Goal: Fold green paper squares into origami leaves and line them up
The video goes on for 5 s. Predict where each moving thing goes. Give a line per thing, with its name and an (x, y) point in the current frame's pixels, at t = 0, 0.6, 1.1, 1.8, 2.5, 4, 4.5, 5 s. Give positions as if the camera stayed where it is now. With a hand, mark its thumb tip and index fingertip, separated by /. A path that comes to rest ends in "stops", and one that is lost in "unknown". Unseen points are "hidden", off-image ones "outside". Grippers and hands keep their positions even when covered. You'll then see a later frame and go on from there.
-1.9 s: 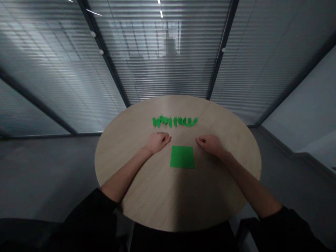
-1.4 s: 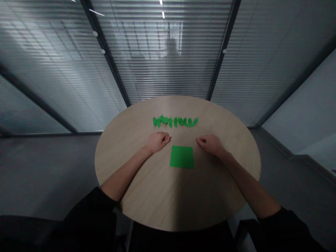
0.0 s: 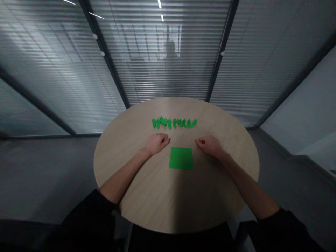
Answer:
green paper square: (181, 158) (181, 158) (182, 158) (179, 154) (182, 141) (182, 139) (184, 141) (180, 145)
left hand: (169, 139)/(164, 145) (170, 139)/(169, 138) (182, 153)/(175, 146) (180, 154)/(179, 148) (179, 143)/(177, 144) (177, 138)/(176, 139) (176, 139)/(177, 140) (176, 139)/(173, 138)
right hand: (196, 140)/(203, 146) (196, 140)/(203, 147) (196, 140)/(203, 147) (192, 139)/(195, 146) (187, 140)/(187, 141) (185, 141)/(187, 144) (189, 138)/(188, 138) (187, 139)/(184, 143)

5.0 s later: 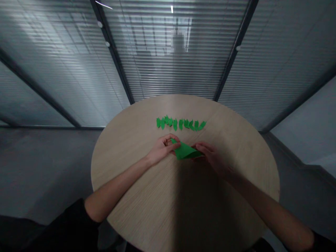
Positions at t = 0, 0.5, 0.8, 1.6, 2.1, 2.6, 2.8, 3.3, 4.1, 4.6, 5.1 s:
green paper square: (187, 150) (194, 148) (194, 152) (188, 152) (189, 155) (189, 155) (189, 155) (191, 157) stops
left hand: (183, 145)/(179, 143) (190, 152)/(186, 145) (191, 152)/(187, 152) (189, 150)/(187, 151) (191, 150)/(187, 153) (191, 150)/(189, 152) (191, 149)/(189, 145) (190, 150)/(190, 146) stops
right hand: (196, 145)/(191, 149) (190, 153)/(188, 149) (186, 156)/(185, 150) (190, 152)/(192, 152) stops

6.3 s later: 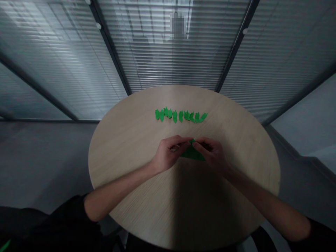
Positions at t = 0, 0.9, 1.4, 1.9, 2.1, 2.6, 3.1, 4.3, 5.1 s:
green paper square: (192, 152) (193, 158) (192, 155) (193, 154) (194, 154) (198, 158) (196, 155) (194, 153) (191, 166)
left hand: (190, 144)/(193, 141) (191, 148)/(194, 147) (188, 145)/(188, 143) (196, 163)/(196, 157) (196, 165)/(196, 155) (195, 160)/(199, 158) (197, 164)/(203, 161) (195, 153)/(189, 148) (190, 186)/(180, 186)
right hand: (192, 143)/(192, 148) (192, 146)/(193, 148) (192, 144)/(194, 148) (194, 146)/(195, 149) (195, 145)/(196, 148) (192, 148)/(194, 151) (193, 147)/(195, 151) (196, 143)/(197, 148) (190, 155)/(192, 157)

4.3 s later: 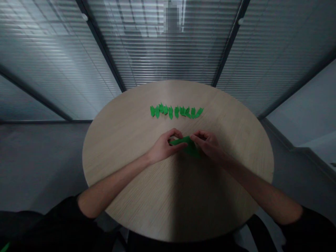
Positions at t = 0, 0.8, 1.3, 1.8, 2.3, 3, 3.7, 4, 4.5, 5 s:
green paper square: (188, 145) (185, 158) (185, 158) (184, 156) (186, 149) stops
left hand: (189, 145)/(183, 140) (184, 177)/(175, 177) (182, 176)/(185, 179) (182, 171)/(176, 173) (181, 140)/(178, 141) (190, 164)/(195, 157) (196, 173)/(198, 159) (197, 176)/(199, 160) (199, 182)/(201, 161) (200, 181)/(197, 156)
right hand: (189, 136)/(192, 140) (184, 147)/(186, 149) (184, 147)/(187, 149) (185, 145)/(187, 148) (188, 140)/(191, 144) stops

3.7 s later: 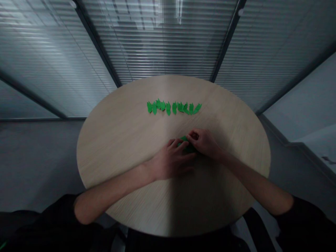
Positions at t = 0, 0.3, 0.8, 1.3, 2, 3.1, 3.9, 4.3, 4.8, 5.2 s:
left hand: (194, 170)/(196, 156) (194, 173)/(196, 157) (197, 178)/(199, 158) (198, 177)/(195, 153) (190, 177)/(188, 154) (180, 164)/(173, 150) (170, 144)/(168, 150) (179, 156)/(181, 148) (190, 165)/(187, 148) (190, 170)/(188, 153)

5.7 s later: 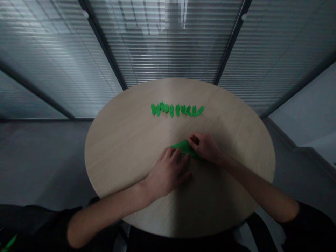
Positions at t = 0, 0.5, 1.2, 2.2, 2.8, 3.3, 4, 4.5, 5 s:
left hand: (190, 173)/(190, 158) (191, 174)/(186, 159) (195, 166)/(190, 158) (202, 182)/(197, 160) (200, 181)/(191, 157) (195, 180)/(187, 155) (190, 177)/(184, 154) (187, 171)/(174, 153) (195, 174)/(190, 158)

